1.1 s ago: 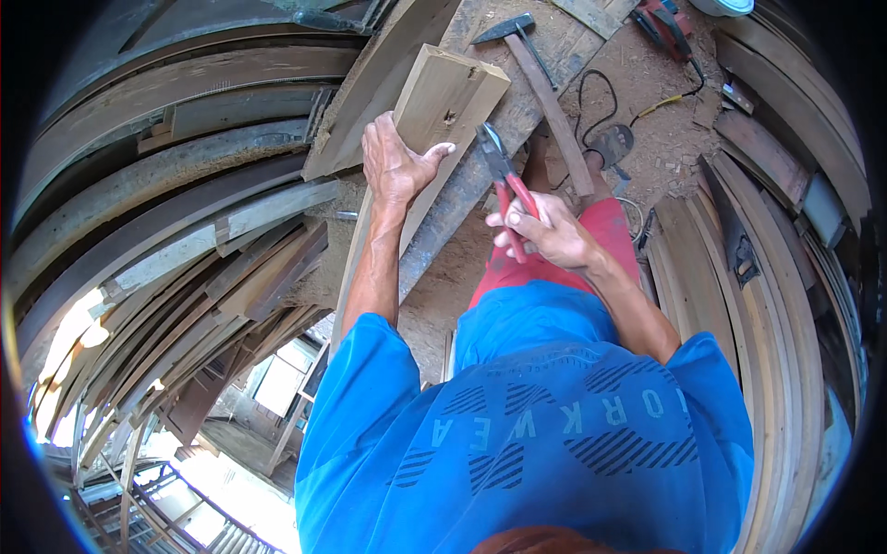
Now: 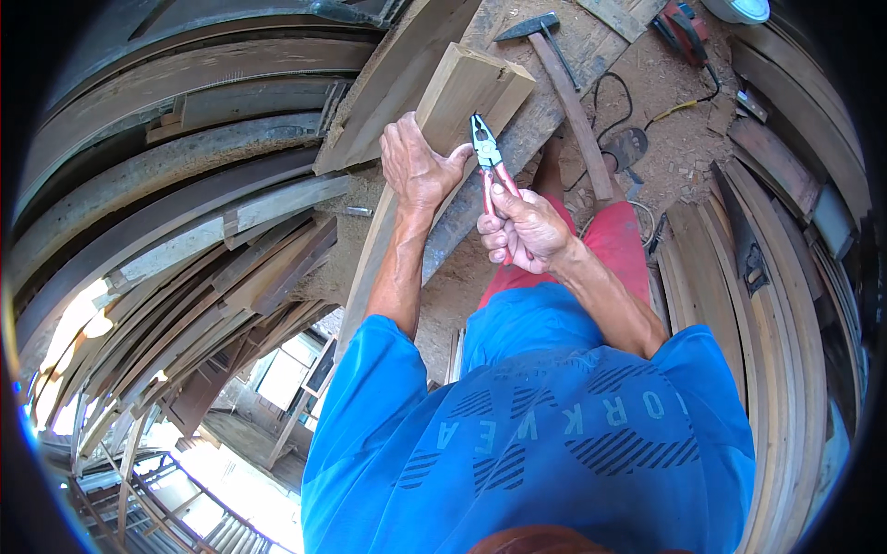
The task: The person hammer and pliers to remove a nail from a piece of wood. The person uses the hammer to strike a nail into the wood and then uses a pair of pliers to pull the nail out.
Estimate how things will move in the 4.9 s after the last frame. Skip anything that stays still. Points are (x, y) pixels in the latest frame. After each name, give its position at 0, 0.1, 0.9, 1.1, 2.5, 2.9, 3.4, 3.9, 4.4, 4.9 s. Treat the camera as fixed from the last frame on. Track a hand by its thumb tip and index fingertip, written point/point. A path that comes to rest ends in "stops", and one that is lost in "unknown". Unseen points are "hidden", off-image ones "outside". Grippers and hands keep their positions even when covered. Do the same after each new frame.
red-handled pliers: (492, 166) (493, 167) (501, 169) (502, 170) (498, 167) (500, 168) (505, 168) (508, 169) (511, 169) (503, 167)
right hand: (497, 182)/(495, 205) (498, 184)/(499, 207) (508, 185)/(508, 204) (504, 190)/(512, 208) (515, 185)/(499, 207) (507, 189)/(511, 207) (510, 190)/(514, 203) (512, 197)/(520, 209) (518, 197)/(521, 212) (522, 182)/(518, 211)

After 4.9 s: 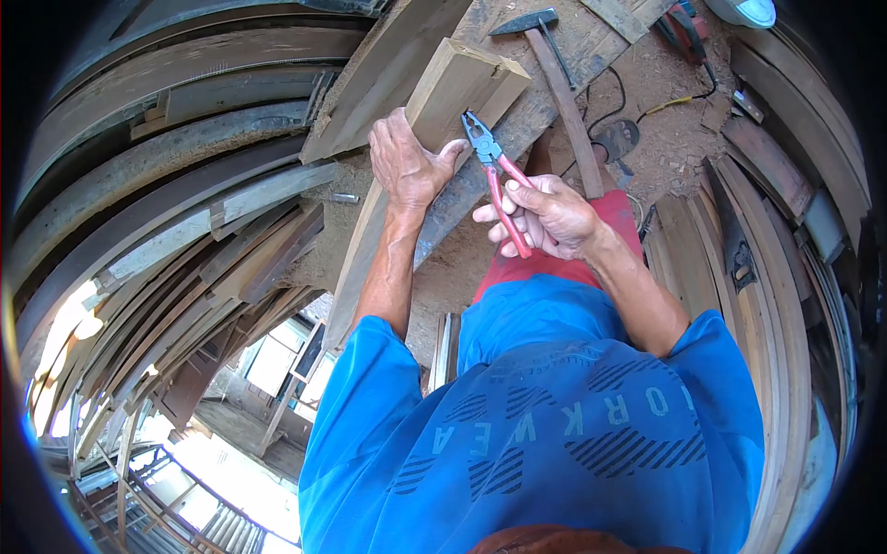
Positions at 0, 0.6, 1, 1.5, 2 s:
red-handled pliers: (493, 163) (498, 165) (499, 167) (564, 182) (486, 161)
right hand: (512, 179)/(508, 208) (501, 189)/(507, 200) (506, 191)/(512, 203) (559, 218)/(556, 224) (498, 209)/(487, 198)

